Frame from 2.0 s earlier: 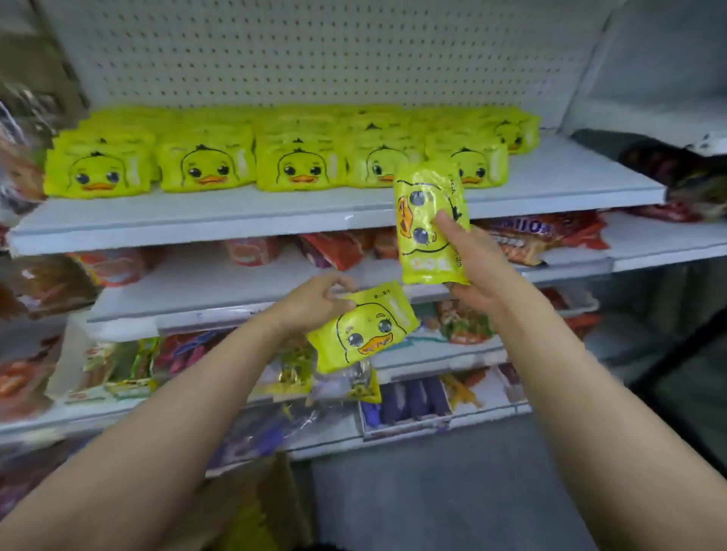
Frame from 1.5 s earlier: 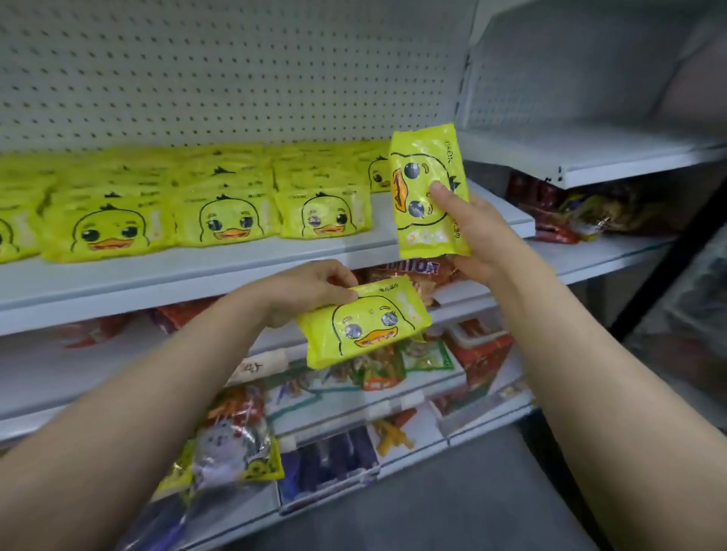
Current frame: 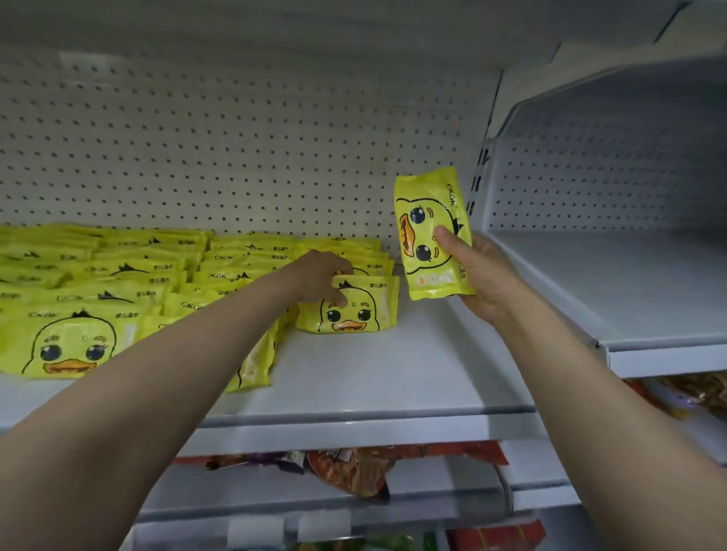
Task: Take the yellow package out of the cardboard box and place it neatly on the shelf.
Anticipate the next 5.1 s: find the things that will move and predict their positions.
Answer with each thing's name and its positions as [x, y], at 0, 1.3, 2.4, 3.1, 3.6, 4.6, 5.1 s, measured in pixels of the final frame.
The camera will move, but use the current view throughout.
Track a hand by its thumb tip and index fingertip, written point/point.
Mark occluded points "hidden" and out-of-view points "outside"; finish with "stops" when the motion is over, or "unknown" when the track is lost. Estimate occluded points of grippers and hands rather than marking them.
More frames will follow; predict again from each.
yellow duck package: [433, 234] [361, 305] [349, 315] [373, 321] [373, 321] hidden hidden
left hand: [348, 302]/[351, 268] [301, 294]/[292, 277] [298, 289]/[282, 277] outside unknown
right hand: [434, 234]/[426, 233] [360, 307]/[361, 287] [349, 299]/[338, 267] [108, 416]/[98, 340] outside outside outside

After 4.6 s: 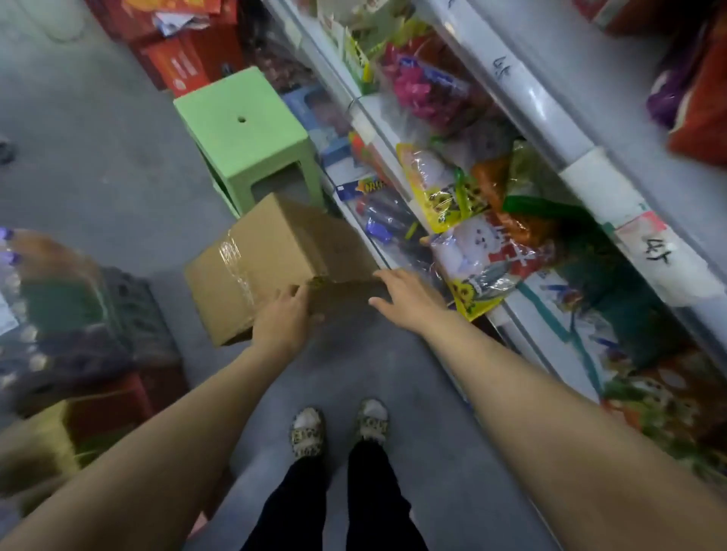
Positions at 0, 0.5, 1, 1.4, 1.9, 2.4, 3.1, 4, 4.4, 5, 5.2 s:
open cardboard box: [284, 270] [284, 270] [261, 242] [255, 239] [257, 245] [237, 193] [211, 70] [188, 36] stops
yellow duck package: hidden hidden hidden [256, 244] [256, 244] [256, 244] [256, 244] [256, 244] [228, 145] [236, 160] [233, 133]
yellow duck package: hidden hidden hidden hidden hidden hidden hidden [284, 112] [284, 112] [271, 108] [257, 74]
left hand: [322, 314]/[311, 281] [296, 296]/[294, 258] [258, 245]/[242, 223] [222, 291]/[197, 300] [188, 282]/[200, 294] [74, 144]/[86, 184] [77, 5]/[77, 23] [178, 44]/[155, 23] [203, 91]/[186, 91] [202, 104]/[197, 107] [192, 74]/[187, 85]
right hand: [370, 296]/[376, 271] [345, 282]/[348, 258] [314, 256]/[316, 227] [319, 239]/[308, 210] [313, 217]/[301, 193] [280, 117]/[288, 117] outside [241, 52]/[250, 41] [266, 97]/[289, 98] [272, 94]/[277, 103] [261, 55]/[264, 70]

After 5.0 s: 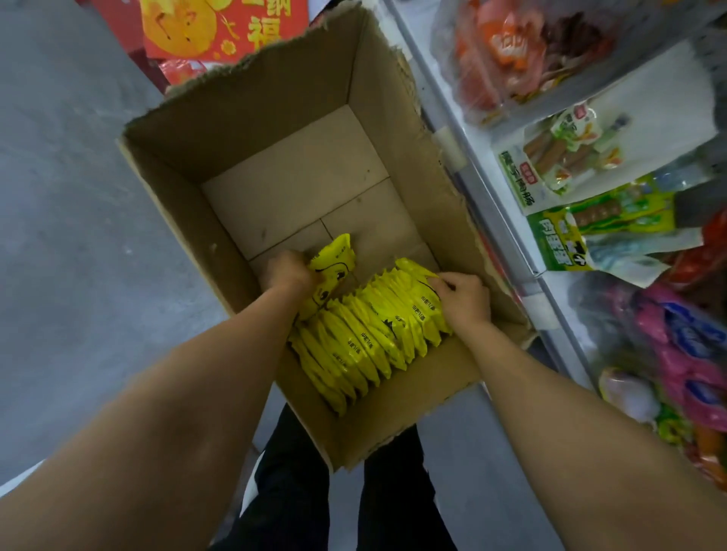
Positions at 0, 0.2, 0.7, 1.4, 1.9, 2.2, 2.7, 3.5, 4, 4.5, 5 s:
yellow duck package: [325, 273] [332, 256] [418, 269] outside outside outside outside hidden hidden hidden hidden
yellow duck package: [423, 290] [436, 291] [576, 424] hidden hidden hidden hidden hidden hidden hidden hidden
left hand: [323, 276]/[308, 269] [322, 262]/[306, 262] [414, 297]/[410, 309] unknown
right hand: [431, 279]/[431, 280] [449, 270]/[448, 286] [604, 393]/[568, 397] unknown

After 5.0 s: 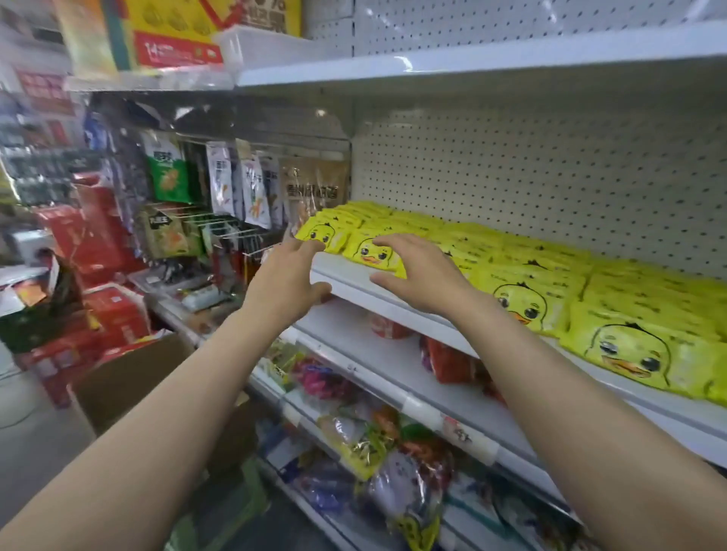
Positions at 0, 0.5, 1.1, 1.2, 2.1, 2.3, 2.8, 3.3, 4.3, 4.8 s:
yellow duck package: hidden hidden hidden hidden [198, 449] [200, 441] [166, 402] [173, 357] [402, 381] outside
yellow duck package: hidden hidden hidden hidden [210, 436] [208, 425] [178, 383] [206, 330] [468, 308] outside
left hand: [326, 287]/[319, 245] [186, 303]/[178, 272] [164, 343]/[153, 330] [166, 365]/[155, 355] [192, 433]/[188, 429] [191, 427]/[186, 425] [151, 387]/[144, 395] [157, 344]/[152, 350] [385, 392]/[406, 372] outside/[708, 397]
right hand: [371, 277]/[374, 243] [212, 283]/[216, 258] [182, 337]/[186, 327] [186, 354]/[189, 346] [204, 433]/[213, 438] [207, 420]/[212, 429] [182, 374]/[191, 386] [209, 311]/[218, 333] [488, 298]/[470, 308] outside

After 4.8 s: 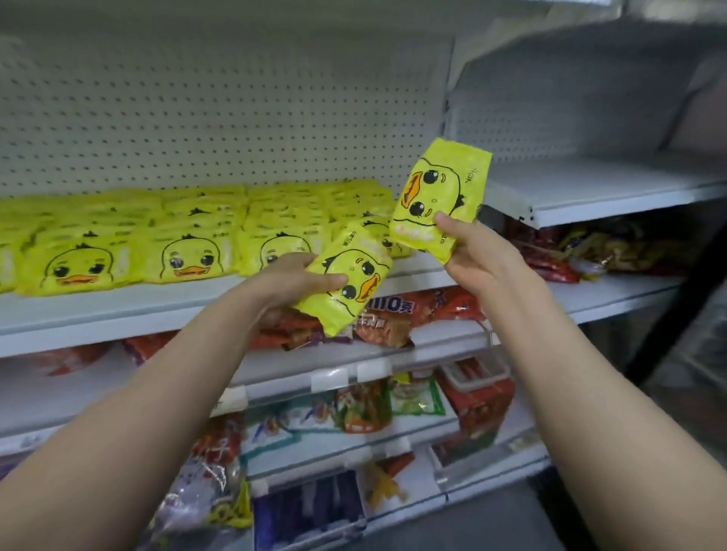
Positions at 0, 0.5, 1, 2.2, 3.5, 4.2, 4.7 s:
yellow duck package: [346, 279] [424, 215] [431, 203] [409, 194] hidden hidden hidden
yellow duck package: [441, 198] [478, 142] [483, 132] [464, 143] [412, 192] [436, 189] [436, 189]
left hand: [351, 281]/[331, 261] [429, 212]/[408, 196] [432, 199]/[427, 188] [400, 189]/[400, 174] [390, 186]/[387, 181] [362, 185]/[350, 159] [214, 284]/[172, 254]
right hand: [429, 223]/[427, 209] [477, 161]/[480, 152] [488, 147]/[486, 142] [471, 152]/[468, 149] [420, 188]/[415, 175] [394, 162]/[392, 152] [274, 239]/[250, 210]

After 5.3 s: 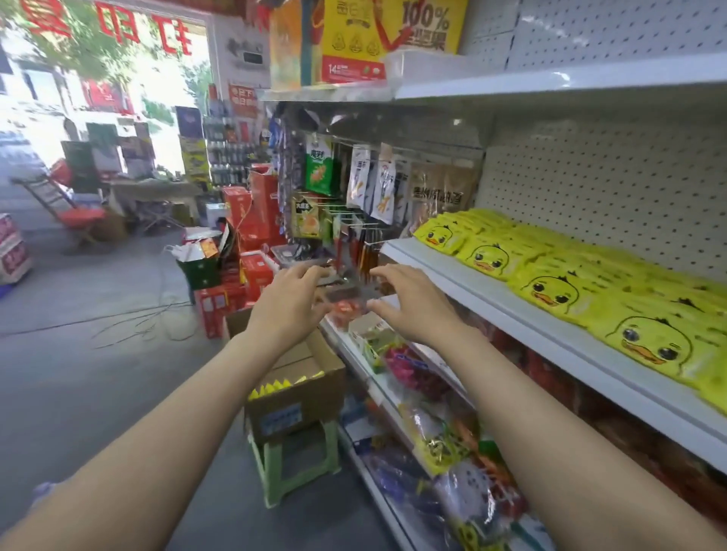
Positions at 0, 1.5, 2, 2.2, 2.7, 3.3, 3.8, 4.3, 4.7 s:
yellow duck package: hidden [288, 381] [290, 390] [290, 371] [281, 324] [275, 313] [348, 317] [580, 402] outside
yellow duck package: hidden [301, 385] [301, 396] [301, 375] [299, 327] [305, 326] [396, 281] outside outside
left hand: [329, 305]/[327, 272] [283, 376]/[285, 377] [286, 387]/[289, 386] [286, 372]/[282, 369] [286, 311]/[284, 325] [268, 306]/[280, 319] [335, 325]/[354, 318] [567, 414]/[578, 403] outside
right hand: [368, 298]/[372, 268] [303, 379]/[313, 382] [299, 392]/[306, 394] [303, 376]/[305, 373] [305, 321]/[306, 324] [303, 334]/[304, 334] [399, 283]/[400, 281] [724, 363]/outside outside

